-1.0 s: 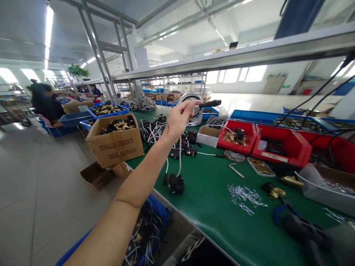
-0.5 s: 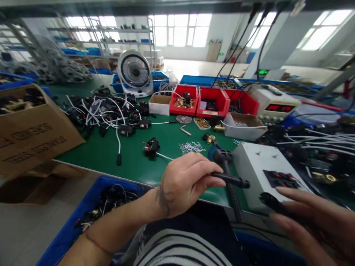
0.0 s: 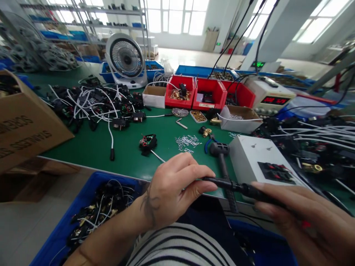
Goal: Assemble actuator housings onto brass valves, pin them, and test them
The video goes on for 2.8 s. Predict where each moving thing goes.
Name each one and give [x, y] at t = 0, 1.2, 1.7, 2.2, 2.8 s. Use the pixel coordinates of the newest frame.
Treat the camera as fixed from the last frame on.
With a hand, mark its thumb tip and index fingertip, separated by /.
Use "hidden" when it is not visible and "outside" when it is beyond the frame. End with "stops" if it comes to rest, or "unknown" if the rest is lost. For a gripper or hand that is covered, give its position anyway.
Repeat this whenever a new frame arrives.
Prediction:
black actuator housing with white cable: [148, 143] [149, 142] [185, 162] [189, 175] [198, 185]
left hand: [217, 187]/[214, 176] [152, 141]/[144, 136] [191, 183]/[178, 143] [196, 204]/[186, 150] [202, 214]/[200, 160]

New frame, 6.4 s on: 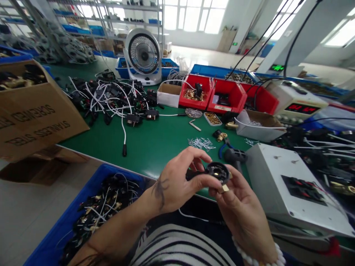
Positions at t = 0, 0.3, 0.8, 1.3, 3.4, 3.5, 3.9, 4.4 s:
black actuator housing with white cable: [193, 175] [201, 170] [183, 164] [196, 157] hidden [187, 161] [198, 158] [201, 160]
brass valve with black collar: [219, 176] [235, 183] [244, 190] [217, 191] [216, 205] [217, 203] [210, 195] [208, 196]
left hand: [219, 174]/[208, 157] [212, 172]/[202, 155] [191, 170]/[186, 154] [187, 143]/[200, 145] unknown
right hand: [223, 185]/[222, 165] [236, 191]/[241, 169] [249, 199]/[241, 174] [229, 195]/[213, 179] [220, 245]/[213, 191] [220, 234]/[215, 191] [221, 203]/[210, 180] [219, 198]/[205, 180]

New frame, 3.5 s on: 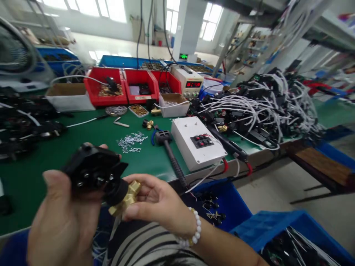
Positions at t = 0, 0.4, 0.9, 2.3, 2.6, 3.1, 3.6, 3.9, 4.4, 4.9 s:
black actuator housing with white cable: [95, 168] [91, 163] [85, 164] [86, 165] [74, 168] [121, 150] [126, 163] [104, 164] [107, 164] [103, 163]
brass valve with black collar: [123, 196] [117, 192] [118, 194] [114, 196] [117, 188] [128, 173] [140, 188] [115, 171] [118, 170] [115, 175]
left hand: [50, 167]/[82, 149] [47, 164]/[82, 143] [56, 168]/[80, 144] [56, 171]/[81, 144] [72, 184]/[73, 145] [137, 184]/[101, 146] [150, 193]/[111, 156] [113, 173]/[100, 161] [119, 174]/[106, 161] [118, 180]/[96, 157]
right hand: [123, 226]/[125, 183] [122, 194]/[119, 176] [118, 192]/[120, 178] [119, 185]/[111, 184] [117, 192]/[119, 173] [134, 169]/[129, 162] [149, 134]/[130, 147] [135, 135]/[141, 128] [129, 147]/[134, 148] [117, 143]/[120, 139]

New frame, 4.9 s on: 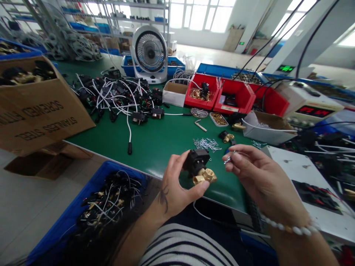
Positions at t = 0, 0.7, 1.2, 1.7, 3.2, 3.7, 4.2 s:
black actuator housing with white cable: [197, 160] [209, 168] [210, 170] [202, 167] [206, 169] [204, 170] [208, 169]
brass valve with black collar: [204, 176] [219, 192] [219, 194] [208, 182] [211, 185] [210, 187] [213, 187]
black rubber mallet: [252, 205] [252, 205] [252, 205] [252, 205] hidden hidden [275, 175]
left hand: [206, 182]/[194, 152] [224, 204]/[207, 154] [222, 204]/[210, 156] [212, 191]/[204, 159] [214, 195]/[209, 159] stops
right hand: [232, 154]/[229, 149] [228, 171]/[219, 170] [229, 174]/[219, 176] [234, 172]/[246, 159] unknown

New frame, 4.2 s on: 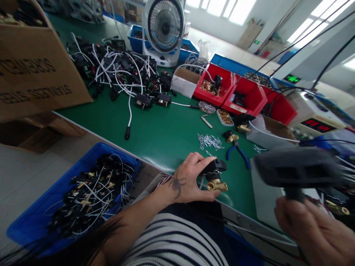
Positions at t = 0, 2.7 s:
left hand: [219, 193]/[218, 159] [223, 194]/[214, 178]

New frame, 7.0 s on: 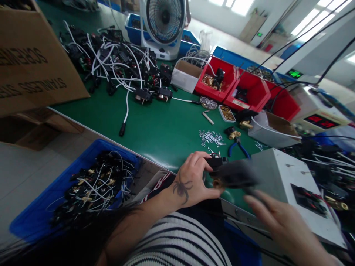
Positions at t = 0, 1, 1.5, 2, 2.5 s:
black actuator housing with white cable: [215, 163] [205, 165] [205, 165] [216, 161] [211, 162]
brass valve with black collar: [217, 183] [218, 174] [217, 176] [220, 177] [215, 179]
black rubber mallet: [243, 184] [226, 160] [227, 164] [307, 187] [238, 179]
left hand: [222, 189]/[212, 173] [223, 180]/[216, 160] [222, 182]/[214, 161] [222, 184]/[213, 169] [216, 180]/[212, 170]
right hand: [247, 198]/[251, 212] [219, 178]/[215, 160] [225, 184]/[222, 168] [277, 192]/[270, 201] [246, 190]/[240, 199]

